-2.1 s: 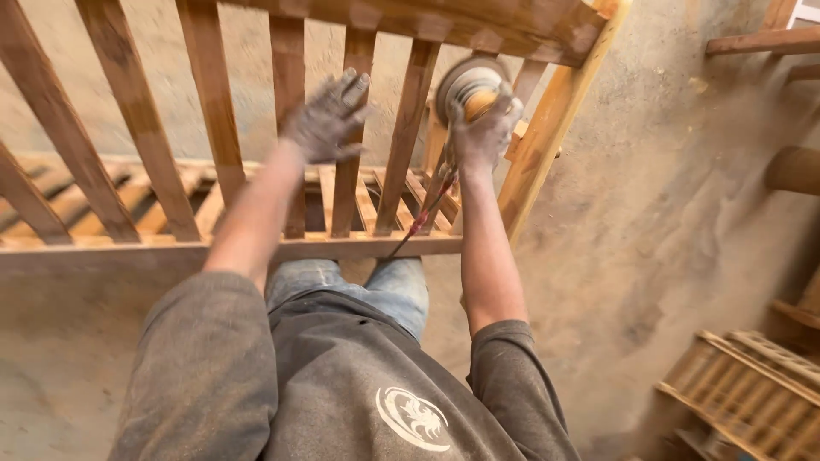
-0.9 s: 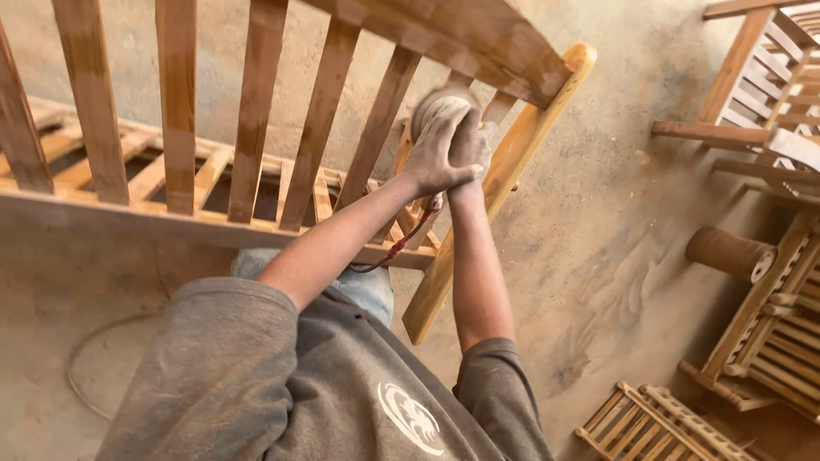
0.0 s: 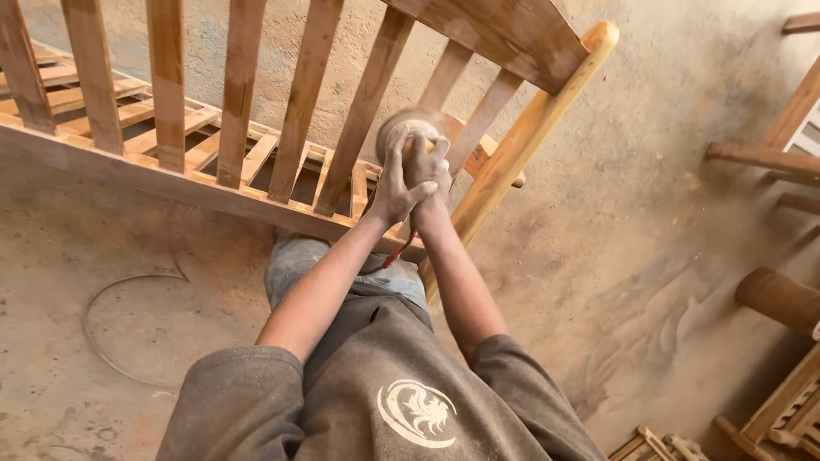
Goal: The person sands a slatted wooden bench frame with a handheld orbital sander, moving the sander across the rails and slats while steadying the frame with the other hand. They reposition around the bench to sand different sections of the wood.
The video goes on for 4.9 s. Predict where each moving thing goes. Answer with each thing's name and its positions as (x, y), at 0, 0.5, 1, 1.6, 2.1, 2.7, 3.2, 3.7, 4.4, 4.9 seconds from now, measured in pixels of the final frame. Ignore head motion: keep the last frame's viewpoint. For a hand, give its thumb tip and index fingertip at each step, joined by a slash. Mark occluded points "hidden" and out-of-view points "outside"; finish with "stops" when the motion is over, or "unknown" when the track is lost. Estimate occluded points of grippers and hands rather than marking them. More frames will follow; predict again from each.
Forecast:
orange corded orbital sander: (414, 142) (408, 162) (417, 135) (407, 154) (399, 169) (416, 161) (400, 166) (394, 179) (386, 195) (395, 185)
left hand: (439, 181)/(405, 119) (431, 202)/(406, 144) (431, 191)/(411, 133) (452, 159)/(436, 115) (411, 219)/(397, 163) (433, 201)/(421, 148) (406, 220)/(394, 162) (463, 145)/(447, 84) (398, 244)/(374, 185) unknown
right hand: (411, 145)/(422, 125) (411, 161)/(421, 143) (421, 138)/(445, 129) unknown

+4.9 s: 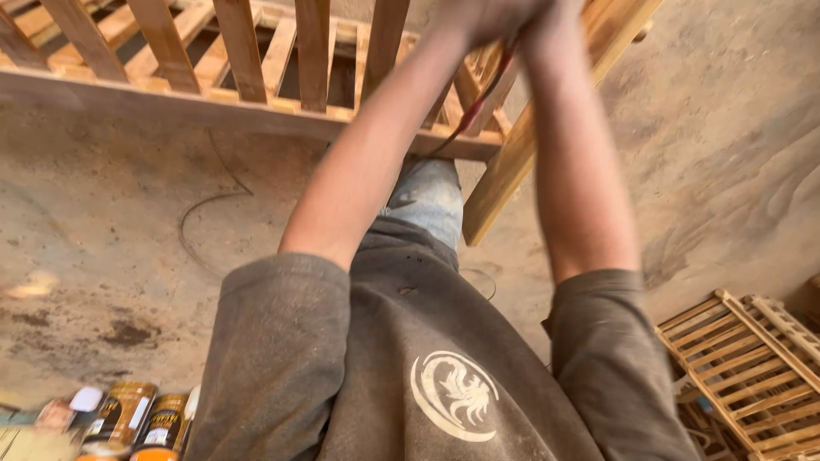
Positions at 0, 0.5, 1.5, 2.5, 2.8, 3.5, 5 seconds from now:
orange corded orbital sander: (452, 61) (462, 45) hidden (496, 26) outside (510, 0) (527, 25)

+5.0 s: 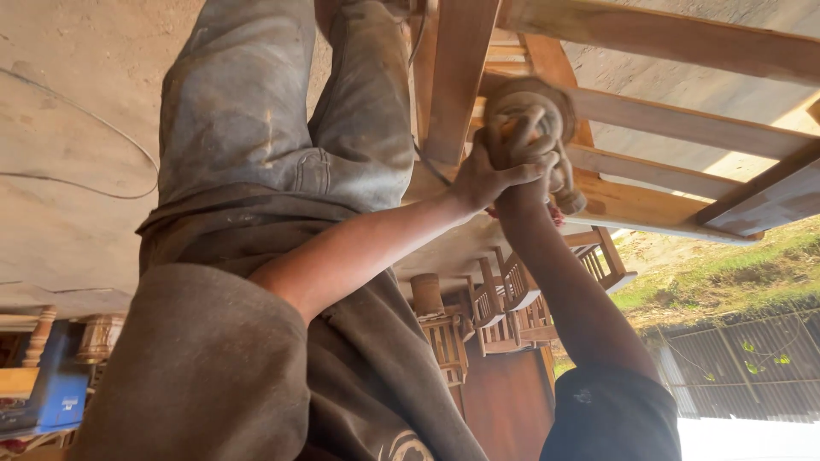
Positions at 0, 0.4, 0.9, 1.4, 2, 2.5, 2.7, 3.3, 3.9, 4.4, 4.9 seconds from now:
orange corded orbital sander: (528, 122) (519, 110) (548, 130) (523, 99) (545, 95) (653, 128) (620, 119) (488, 124) outside outside (496, 0)
left hand: (540, 174)/(511, 123) (525, 162)/(492, 101) (564, 199)/(531, 123) (543, 164)/(505, 103) (562, 168)/(527, 86) (644, 220)/(672, 124) (590, 207)/(634, 120) (388, 200)/(458, 156) outside (425, 21)/(459, 64) (447, 66)/(437, 72)
right hand: (514, 148)/(517, 122) (497, 133)/(500, 105) (526, 154)/(537, 128) (506, 125)/(517, 96) (523, 121)/(539, 90) (618, 139)/(657, 113) (573, 119)/(620, 98) (458, 114)/(497, 150) outside/(471, 48) outside outside

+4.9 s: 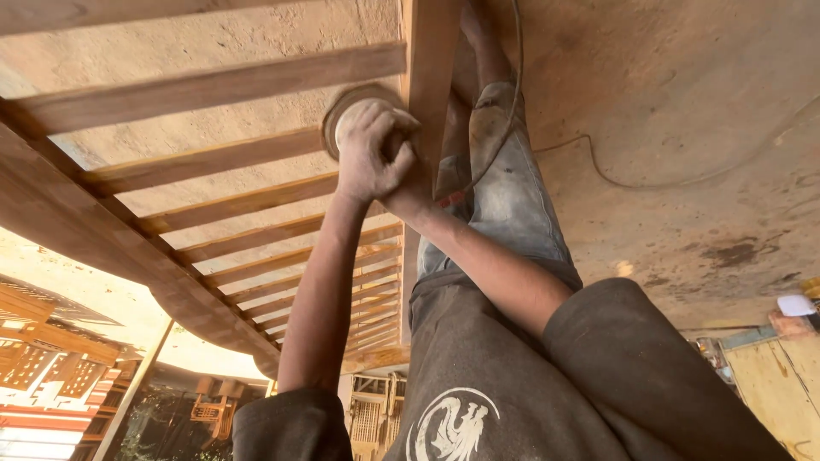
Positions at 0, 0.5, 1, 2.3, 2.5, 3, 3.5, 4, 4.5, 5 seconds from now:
orange corded orbital sander: (372, 128) (354, 158) (369, 134) (365, 147) (354, 151) (369, 134) (355, 149) (313, 157) (319, 128) (315, 136)
left hand: (404, 146)/(408, 129) (383, 178)/(384, 164) (402, 154)/(405, 143) (404, 157)/(393, 158) (388, 161)/(380, 161) (411, 141)/(402, 145) (383, 161)/(375, 164) (328, 167)/(329, 168) (331, 128)/(329, 132) (334, 139)/(330, 144)
right hand: (366, 166)/(377, 142) (353, 189)/(361, 164) (361, 173)/(375, 147) (350, 184)/(360, 153) (340, 188)/(347, 157) (359, 171)/(372, 143) (354, 173)/(352, 158) (311, 181)/(310, 162) (323, 159)/(335, 123) (332, 158)/(341, 126)

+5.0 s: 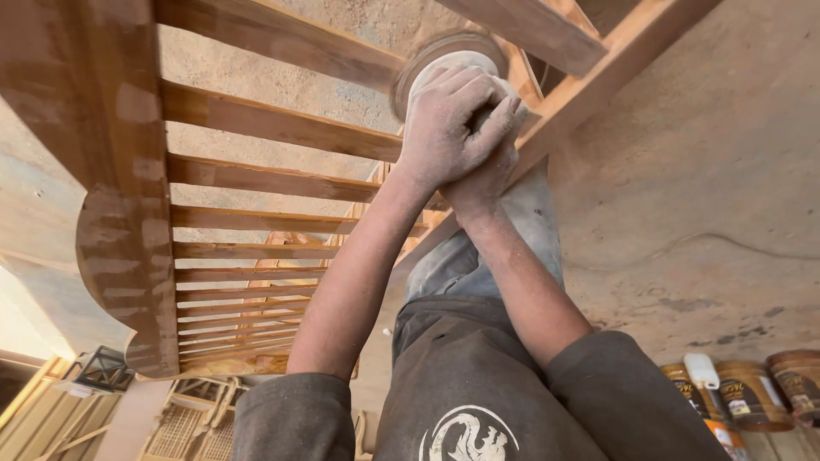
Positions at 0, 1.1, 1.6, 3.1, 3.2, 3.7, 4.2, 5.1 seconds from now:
orange corded orbital sander: (456, 87) (492, 119) (335, 11) (276, 12) (260, 15) outside (336, 10) (400, 35)
left hand: (513, 101)/(498, 105) (544, 135)/(534, 115) (351, 39)/(321, 10) outside outside/(214, 24) outside outside (487, 4)/(380, 22)
right hand: (439, 121)/(468, 91) (507, 141)/(507, 103) (393, 56)/(390, 19) (316, 18)/outside (299, 8)/outside outside (341, 26)/outside (411, 68)/(401, 9)

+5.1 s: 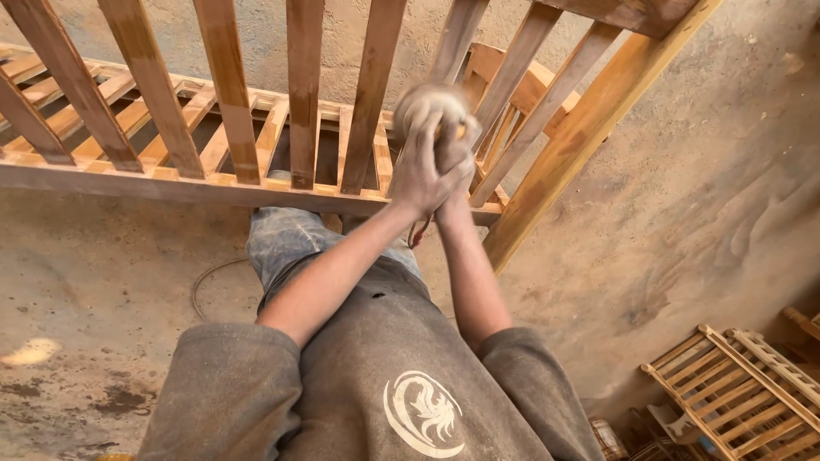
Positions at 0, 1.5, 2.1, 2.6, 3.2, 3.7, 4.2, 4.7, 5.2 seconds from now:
orange corded orbital sander: (434, 120) (430, 150) (424, 140) (440, 147) (446, 118) (423, 153) (404, 181) (366, 136) (412, 11)
left hand: (471, 162)/(437, 107) (454, 192)/(420, 145) (448, 188)/(412, 144) unknown
right hand: (419, 132)/(443, 115) (416, 162)/(429, 145) (410, 157)/(430, 136) (420, 147)/(443, 125) (422, 129)/(450, 98) unknown

